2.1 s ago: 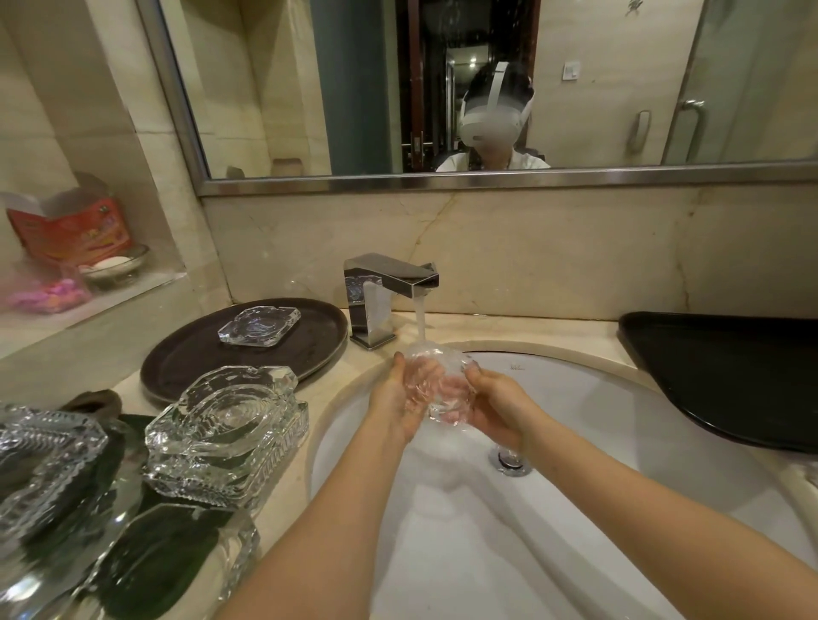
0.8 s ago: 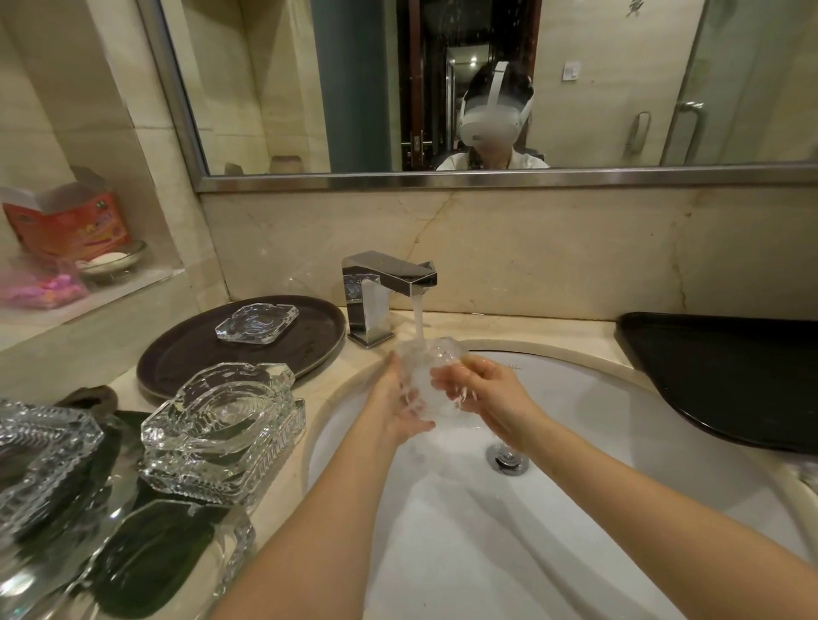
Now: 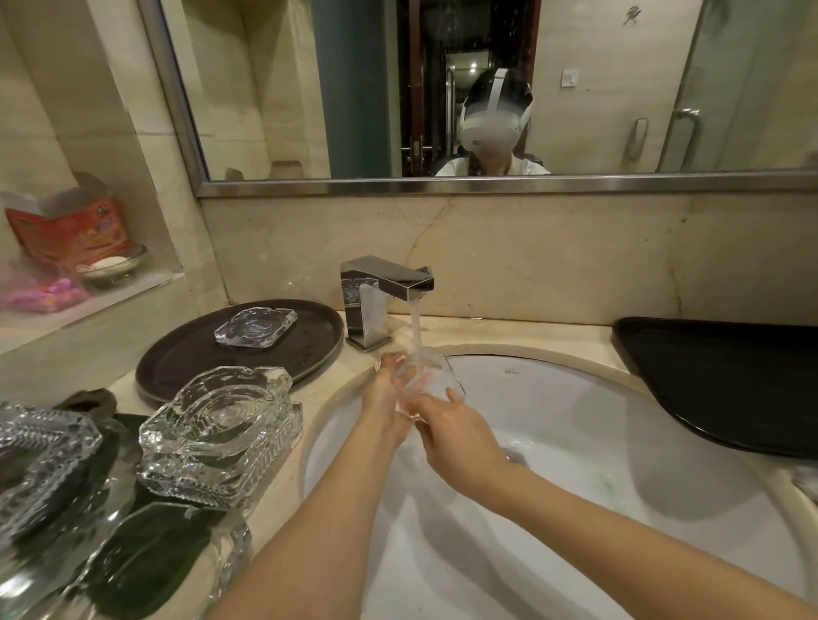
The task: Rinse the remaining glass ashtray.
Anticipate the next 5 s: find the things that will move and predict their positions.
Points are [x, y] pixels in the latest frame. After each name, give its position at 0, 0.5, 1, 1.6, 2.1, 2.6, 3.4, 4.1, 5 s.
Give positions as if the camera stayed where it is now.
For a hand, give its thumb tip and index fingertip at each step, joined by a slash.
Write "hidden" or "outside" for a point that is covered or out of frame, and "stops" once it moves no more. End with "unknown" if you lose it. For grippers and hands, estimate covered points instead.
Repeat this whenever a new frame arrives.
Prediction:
large clear glass ashtray: [428, 381] [422, 373] [443, 399] [437, 391] [454, 397] [462, 382] [307, 409] [181, 536] [161, 547]
left hand: [402, 351]/[422, 361] [388, 350]/[414, 362] [419, 356]/[429, 381] [412, 368]/[419, 366] [428, 404]/[439, 395] [419, 386]/[438, 352] [257, 396]/[251, 413] [115, 534]/[104, 523] [215, 319]/[221, 317]
right hand: [419, 415]/[399, 397] [412, 419]/[418, 362] [454, 380]/[455, 388] [459, 394]/[454, 379] [482, 399]/[470, 390] [510, 399]/[475, 370] [329, 416]/[345, 411] [184, 569]/[208, 570] [294, 323]/[291, 321]

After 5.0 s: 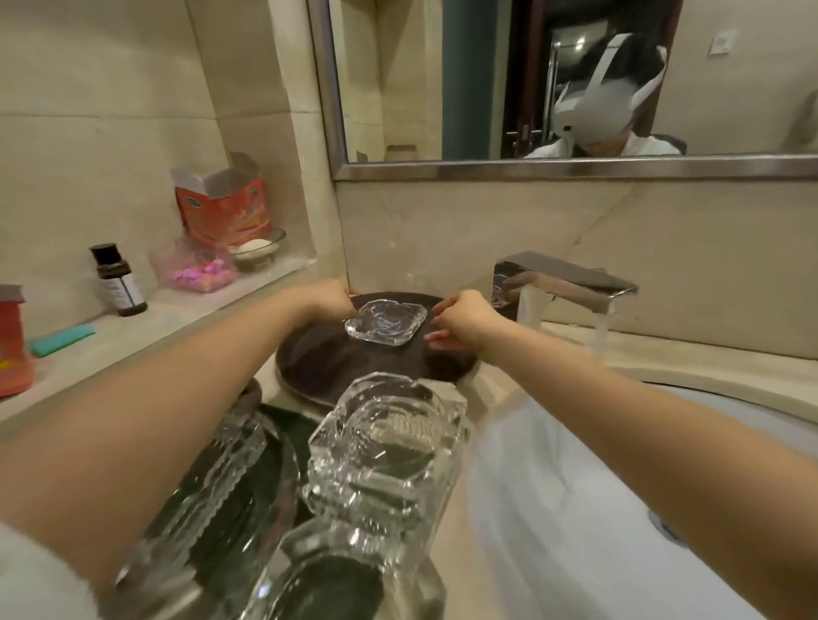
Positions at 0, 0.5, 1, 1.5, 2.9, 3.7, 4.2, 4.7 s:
small clear glass ashtray: [386, 321] [383, 319] [456, 285] [644, 412] [625, 434] [618, 426] [632, 437] [633, 439]
left hand: [355, 312]/[357, 310] [363, 331]/[361, 329] [416, 296]/[429, 279] [587, 408]/[595, 387] [611, 463]/[600, 391] [599, 424]/[592, 406] [610, 435]/[609, 403] [581, 392]/[593, 407]
right hand: [436, 324]/[428, 320] [409, 319]/[411, 321] [499, 308]/[492, 276] [697, 408]/[688, 396] [664, 446]/[647, 412] [653, 447]/[646, 399] [676, 428]/[661, 407] [642, 451]/[638, 426]

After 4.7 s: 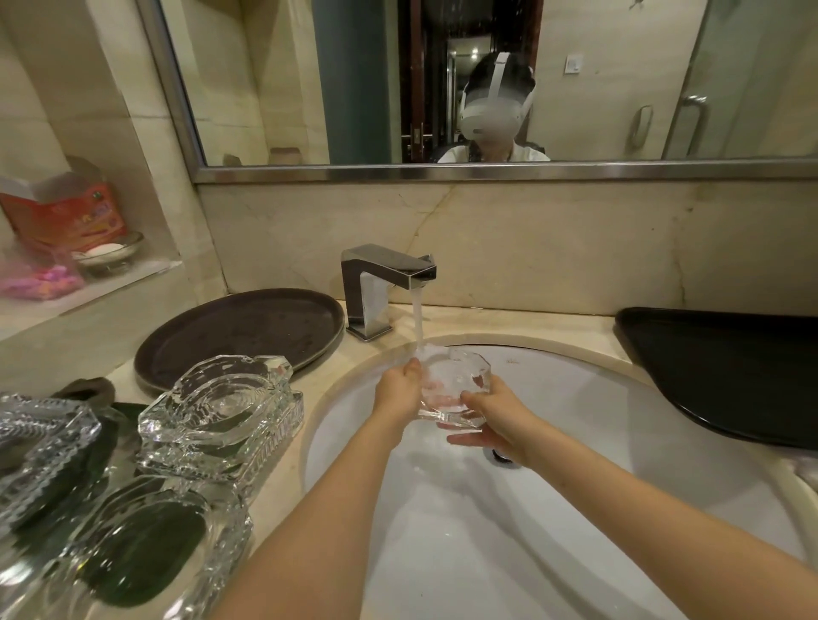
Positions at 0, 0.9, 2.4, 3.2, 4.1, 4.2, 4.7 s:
small clear glass ashtray: [452, 387] [440, 395] [433, 404] [422, 397] [433, 368] [441, 370] [437, 376]
left hand: [413, 356]/[428, 368] [414, 349]/[421, 374] [430, 357]/[414, 367] [425, 360]/[437, 364] [401, 346]/[405, 340] [409, 350]/[415, 344] [412, 341]/[428, 356]
right hand: [456, 395]/[459, 378] [453, 390]/[457, 366] [452, 400]/[443, 370] [423, 382]/[436, 345] [418, 404]/[397, 368] [419, 402]/[405, 362] [430, 366]/[430, 356]

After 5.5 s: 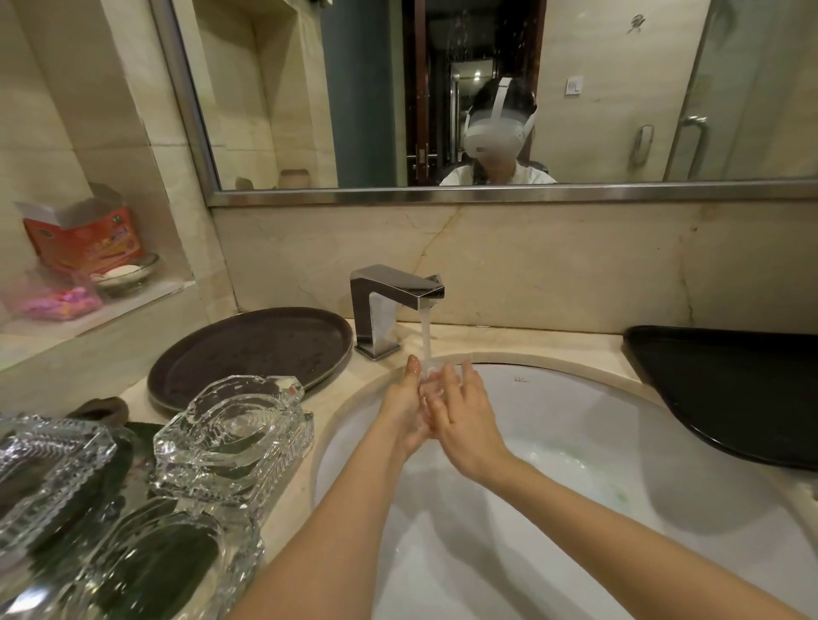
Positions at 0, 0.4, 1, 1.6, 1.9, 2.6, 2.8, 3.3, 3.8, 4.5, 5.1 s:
small clear glass ashtray: [436, 390] [453, 401] [446, 391] [443, 396] [436, 395] [428, 390] [435, 391] [464, 376] [458, 419] [317, 354] [237, 388]
left hand: [413, 358]/[452, 374] [423, 363]/[463, 383] [433, 381]/[440, 398] [417, 379]/[439, 388] [413, 376]/[423, 389] [400, 369]/[411, 363] [418, 384]/[416, 359] [432, 370]/[443, 351] [428, 422]/[439, 388] [289, 333]/[284, 350] [210, 373]/[206, 373]
right hand: [430, 390]/[446, 356] [462, 364]/[457, 380] [472, 374]/[455, 374] [427, 423]/[420, 389] [428, 427]/[409, 403] [440, 418]/[431, 413] [453, 400]/[472, 395] [481, 377]/[475, 372] [505, 413]/[490, 403] [364, 332]/[367, 311] [275, 374]/[291, 354]

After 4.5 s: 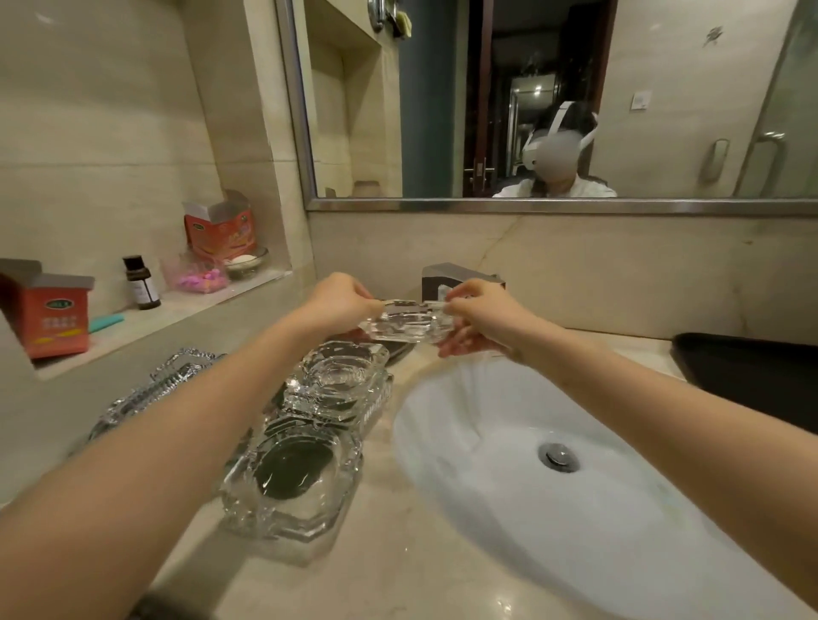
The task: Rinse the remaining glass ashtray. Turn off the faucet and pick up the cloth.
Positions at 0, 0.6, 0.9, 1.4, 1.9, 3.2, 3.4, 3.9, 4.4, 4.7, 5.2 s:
small clear glass ashtray: [409, 321] [344, 346] stops
dark purple cloth: hidden hidden hidden hidden hidden outside outside outside outside outside [743, 442]
left hand: [384, 307]/[380, 319] [321, 336]/[315, 336] [344, 308]/[350, 294] [458, 318]/[463, 314] [471, 336]/[472, 308] [580, 516]/[581, 441] [631, 485]/[596, 436] [639, 529]/[613, 418] [692, 521]/[657, 471] [703, 516]/[704, 497] [679, 412]/[646, 383]
right hand: [443, 310]/[444, 295] [370, 339]/[378, 327] [410, 299]/[409, 297] [505, 279]/[499, 281] [498, 284]/[485, 280] [647, 541]/[611, 470] [619, 483]/[612, 449] [653, 524]/[634, 458] outside outside [748, 345]/[701, 365]

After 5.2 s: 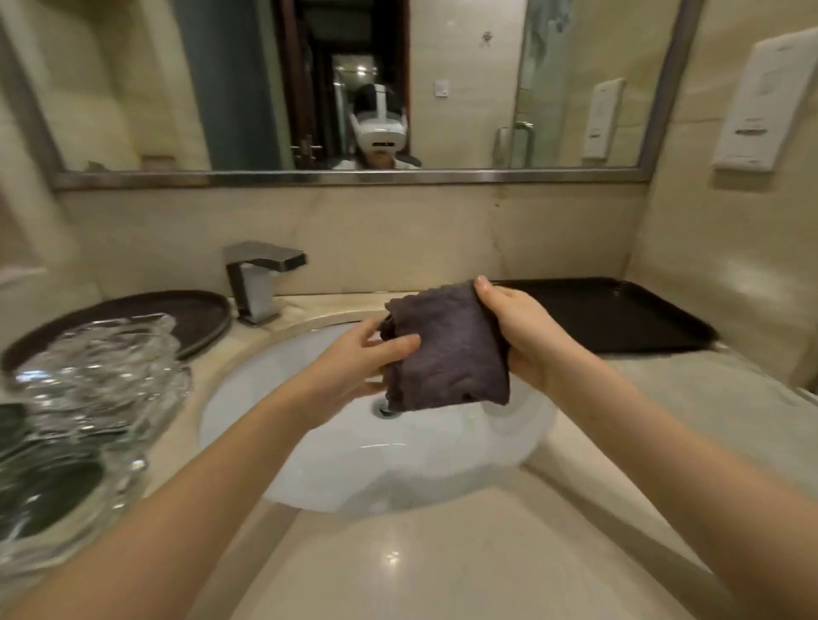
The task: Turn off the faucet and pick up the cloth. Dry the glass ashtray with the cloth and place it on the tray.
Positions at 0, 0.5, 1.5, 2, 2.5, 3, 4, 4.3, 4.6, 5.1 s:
small clear glass ashtray: [109, 352] [109, 352] [243, 299] [336, 355] [328, 364] [351, 364] [371, 397] [366, 381] [372, 333] [340, 319]
dark purple cloth: [446, 346] [247, 334] [336, 324] [397, 324] [341, 333] [347, 336] [328, 324] [374, 347] [354, 342] [338, 347]
left hand: [427, 337]/[414, 321] [210, 305]/[199, 277] [196, 275]/[207, 283] [318, 354]/[308, 336] [312, 334]/[332, 337] [317, 325]/[341, 333] [350, 354]/[365, 342] [354, 336]/[363, 341] [351, 313]/[362, 307] [309, 308]/[323, 308]
right hand: [471, 277]/[446, 299] [269, 320]/[267, 307] [359, 305]/[351, 306] [407, 309]/[405, 306] [330, 378]/[323, 355] [348, 362]/[351, 342] [339, 339]/[328, 312] [383, 298]/[364, 326] [377, 310]/[338, 321] [365, 317]/[337, 318]

